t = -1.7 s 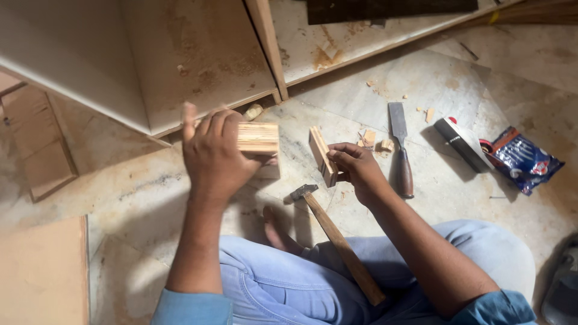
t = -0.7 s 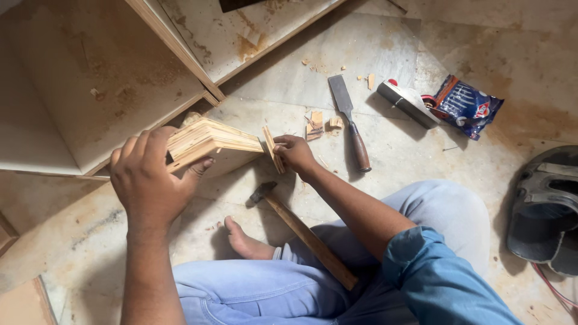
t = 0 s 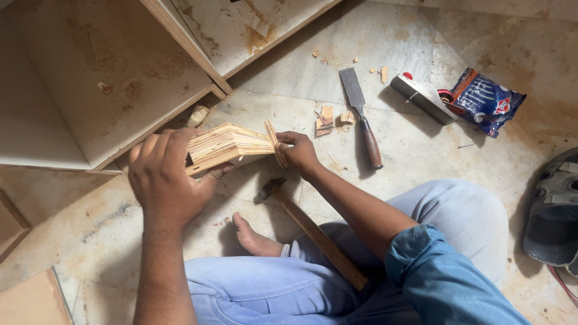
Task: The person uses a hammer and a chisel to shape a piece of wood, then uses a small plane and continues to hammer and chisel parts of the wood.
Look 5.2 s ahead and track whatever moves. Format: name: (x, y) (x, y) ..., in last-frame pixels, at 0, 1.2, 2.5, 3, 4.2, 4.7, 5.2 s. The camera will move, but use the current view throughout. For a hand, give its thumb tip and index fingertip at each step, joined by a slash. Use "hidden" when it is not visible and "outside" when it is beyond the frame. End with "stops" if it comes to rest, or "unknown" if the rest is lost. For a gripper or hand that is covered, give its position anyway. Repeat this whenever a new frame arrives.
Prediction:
long layered plywood block with slot: (224, 147) (216, 147) (215, 152) stops
small plywood piece: (275, 144) (257, 138) (248, 138) (252, 137) (260, 141) (262, 145) (253, 144)
right hand: (277, 145)/(277, 136) (262, 144)/(259, 127) (257, 144)/(253, 124) (259, 143)/(255, 124) (261, 143)/(260, 131) (264, 147)/(261, 136) (260, 150)/(257, 134)

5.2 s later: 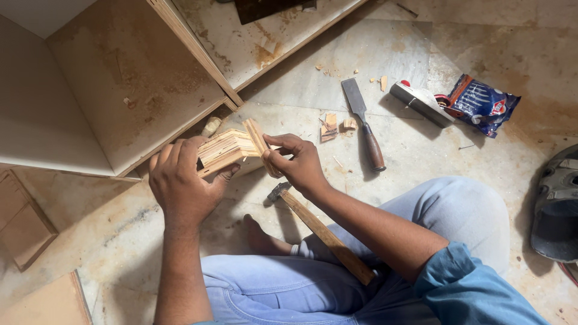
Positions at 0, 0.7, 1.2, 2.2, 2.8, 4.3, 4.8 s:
long layered plywood block with slot: (224, 152) (227, 154) (231, 157) (235, 165) (231, 165) (219, 169) (243, 152)
small plywood piece: (261, 148) (264, 148) (282, 168) (288, 171) (301, 162) hidden hidden
left hand: (238, 166)/(205, 141) (243, 168)/(210, 140) (248, 171)/(209, 141) (249, 178)/(213, 149) (236, 181)/(205, 147) (202, 175)/(175, 156) (199, 177)/(175, 159)
right hand: (268, 153)/(265, 139) (276, 151)/(273, 137) (287, 154)/(285, 150) (296, 163)/(295, 154) (305, 157)/(310, 143) unknown

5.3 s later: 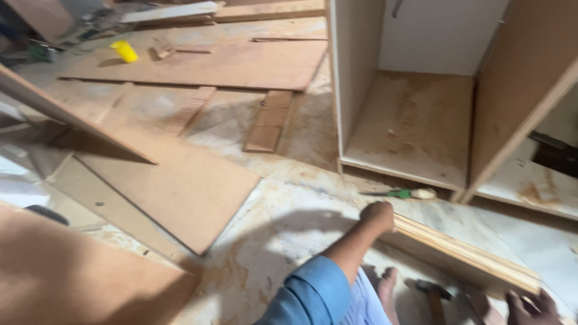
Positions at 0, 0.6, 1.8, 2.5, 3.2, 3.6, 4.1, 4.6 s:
long layered plywood block with slot: (461, 257) (449, 265) (448, 260) (485, 271) (518, 239) (508, 237) (511, 239) (519, 270)
left hand: (393, 231)/(386, 217) (388, 236)/(385, 227) (412, 254)/(413, 218) (439, 254)/(462, 239) (507, 273)/(492, 228) (514, 282)/(500, 214) (492, 271)/(485, 243) (504, 276)/(492, 233)
right hand: (510, 295)/(539, 295) outside/(548, 314) outside/(490, 317) (565, 312)/outside (500, 262)/outside outside outside outside

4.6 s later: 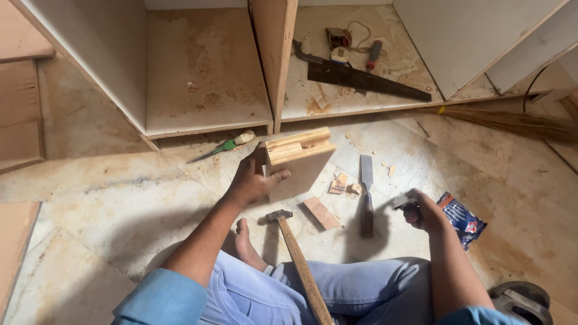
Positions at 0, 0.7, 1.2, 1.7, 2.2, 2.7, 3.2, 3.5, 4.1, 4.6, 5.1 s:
long layered plywood block with slot: (298, 164) (290, 170) (251, 212) (233, 217) (234, 218) (235, 227) (238, 229) (237, 228) (238, 228) (232, 226) (239, 227)
small hand plane with red knob: (408, 204) (385, 200) (341, 215) (301, 213) (295, 233) (295, 236) (298, 229) (296, 240) (323, 223) (295, 240) (300, 237)
left hand: (291, 174)/(275, 144) (277, 172)/(274, 142) (278, 177)/(278, 178) (268, 171)/(257, 188) (259, 170)/(253, 186) (270, 181)/(264, 193) stops
right hand: (408, 191)/(404, 202) (394, 198)/(377, 198) (344, 220)/(340, 205) (294, 222)/(299, 213) (297, 227)/(303, 236) (298, 229)/(308, 241) (301, 223)/(304, 229) (297, 233)/(303, 242) (334, 212)/(325, 212) (299, 238)/(305, 245) (302, 232)/(306, 237)

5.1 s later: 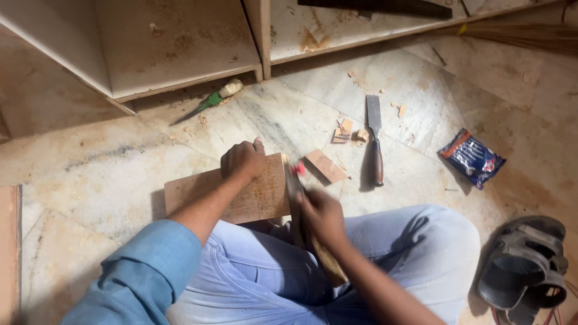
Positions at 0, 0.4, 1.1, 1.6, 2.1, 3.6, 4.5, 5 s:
small hand plane with red knob: (296, 200) (291, 174) (289, 175) (289, 156) (289, 156) (293, 184) (284, 162) (286, 164)
right hand: (298, 194)/(303, 198) (294, 172)/(296, 182) (291, 172)/(298, 181) (295, 160)/(297, 174) (293, 155)/(295, 169) (294, 181)/(300, 191) (289, 158)/(292, 163) (291, 163)/(296, 173)

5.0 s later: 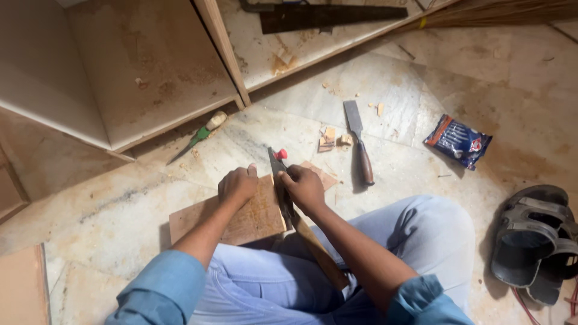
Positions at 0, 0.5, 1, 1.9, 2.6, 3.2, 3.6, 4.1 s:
long layered plywood block with slot: (229, 215) (229, 217) (231, 219) (225, 213) (227, 221) (246, 178) (226, 153) (236, 153)
small hand plane with red knob: (280, 184) (281, 183) (281, 188) (295, 240) (284, 199) (316, 185) stops
left hand: (254, 167)/(249, 181) (256, 169)/(250, 183) (255, 168)/(250, 183) (241, 162)/(237, 177) (253, 169)/(248, 183) (187, 153)/(225, 150) (181, 156)/(188, 126) (240, 148)/(209, 130)
right hand: (284, 182)/(291, 191) (283, 181)/(290, 188) (281, 183)/(290, 191) (296, 236)/(302, 239) (283, 191)/(291, 200) (326, 173)/(311, 179) (325, 173)/(311, 179) (325, 179)/(312, 182)

